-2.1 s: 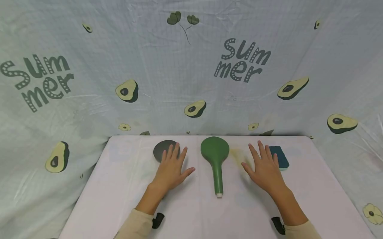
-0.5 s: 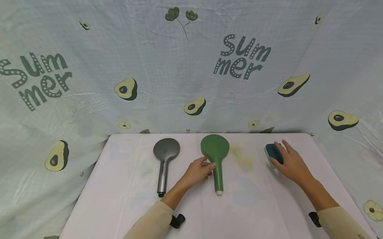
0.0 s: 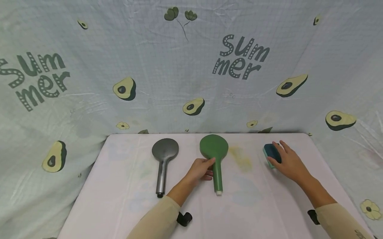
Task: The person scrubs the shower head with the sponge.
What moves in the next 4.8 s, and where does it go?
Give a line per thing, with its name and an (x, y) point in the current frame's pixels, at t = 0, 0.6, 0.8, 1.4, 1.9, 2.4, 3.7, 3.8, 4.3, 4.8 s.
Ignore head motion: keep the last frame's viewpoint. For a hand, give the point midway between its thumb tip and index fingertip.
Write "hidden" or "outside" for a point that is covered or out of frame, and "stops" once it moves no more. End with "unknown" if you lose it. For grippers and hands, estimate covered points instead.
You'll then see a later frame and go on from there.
green shower head: (215, 157) (214, 157) (214, 157) (213, 155) (212, 149) (208, 146) (203, 138) (204, 131) (206, 151) (207, 141)
blue and teal sponge: (272, 155) (271, 153) (271, 153) (272, 152) (272, 151) (270, 150) (212, 140) (207, 145) (199, 137) (209, 109)
left hand: (212, 162) (216, 163) (217, 164) (216, 161) (214, 158) (209, 157) stops
right hand: (268, 150) (265, 152) (266, 153) (266, 152) (266, 153) (266, 150) (209, 151) (205, 154) (199, 144) (205, 119)

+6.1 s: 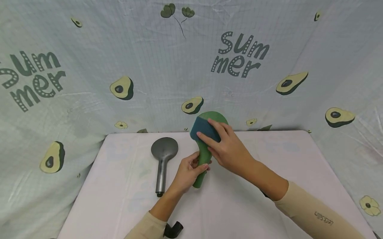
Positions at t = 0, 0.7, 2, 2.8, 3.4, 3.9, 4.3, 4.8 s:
green shower head: (204, 147) (209, 143) (208, 141) (205, 137) (201, 127) (202, 138) (198, 139) (198, 142)
blue and teal sponge: (205, 131) (216, 109) (223, 109) (226, 109) (204, 143) (226, 108) (214, 133) (218, 123)
left hand: (205, 158) (207, 158) (208, 157) (205, 155) (200, 152) (202, 154) (198, 153) (199, 154)
right hand: (200, 140) (210, 119) (217, 117) (221, 114) (200, 153) (220, 114) (207, 143) (212, 131)

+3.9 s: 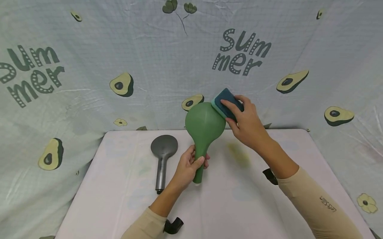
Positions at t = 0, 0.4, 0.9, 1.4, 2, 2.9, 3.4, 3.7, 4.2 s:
green shower head: (203, 136) (198, 137) (199, 140) (205, 140) (201, 143) (208, 129) (208, 144) (206, 144) (208, 149)
blue and teal sponge: (227, 106) (215, 132) (219, 122) (227, 114) (212, 126) (203, 145) (213, 112) (205, 122) (205, 133)
right hand: (221, 112) (208, 141) (213, 129) (220, 121) (206, 135) (201, 154) (209, 122) (202, 132) (203, 141)

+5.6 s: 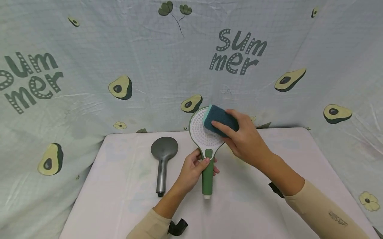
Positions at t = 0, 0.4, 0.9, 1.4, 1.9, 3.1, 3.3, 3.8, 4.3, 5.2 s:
green shower head: (208, 142) (199, 136) (205, 140) (196, 133) (204, 143) (197, 143) (194, 141) (203, 145) stops
blue and teal sponge: (221, 121) (215, 140) (224, 112) (209, 141) (222, 111) (223, 117) (226, 124) (228, 119) (232, 118) (217, 125)
left hand: (209, 154) (206, 147) (206, 149) (202, 146) (205, 154) (192, 154) (190, 152) (194, 152) (196, 151) (198, 149)
right hand: (215, 132) (208, 150) (217, 122) (207, 151) (220, 118) (225, 120) (228, 126) (227, 125) (231, 125) (214, 137)

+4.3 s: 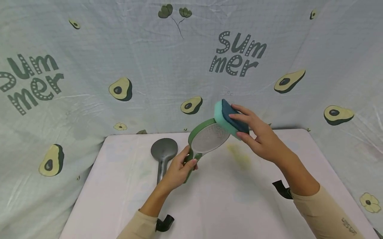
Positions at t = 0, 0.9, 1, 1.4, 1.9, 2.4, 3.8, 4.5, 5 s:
green shower head: (203, 144) (204, 144) (201, 146) (205, 140) (197, 146) (196, 146) (195, 143) (200, 137) (198, 135)
blue and teal sponge: (231, 119) (217, 126) (213, 131) (234, 113) (213, 130) (213, 131) (236, 135) (215, 137) (206, 178)
left hand: (195, 152) (198, 150) (197, 149) (196, 148) (195, 147) (196, 146) (190, 141) (193, 134) (191, 133)
right hand: (230, 126) (213, 138) (211, 141) (229, 122) (209, 141) (210, 140) (230, 145) (212, 144) (204, 182)

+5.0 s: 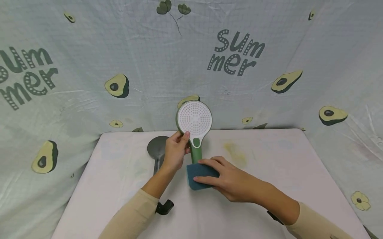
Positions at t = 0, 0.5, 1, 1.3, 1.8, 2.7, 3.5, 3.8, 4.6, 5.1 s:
green shower head: (196, 133) (192, 130) (194, 132) (198, 133) (194, 138) (192, 137) (192, 136) (188, 133) (186, 129) (193, 132)
blue and teal sponge: (202, 176) (207, 135) (206, 177) (208, 157) (212, 143) (199, 166) (198, 173) (204, 167) (212, 154) (209, 135)
left hand: (188, 131) (189, 131) (186, 130) (189, 131) (186, 131) (186, 121) (185, 122) (179, 124) (174, 124) (180, 127)
right hand: (201, 180) (203, 146) (204, 183) (204, 165) (208, 153) (199, 173) (200, 178) (201, 175) (212, 155) (208, 139)

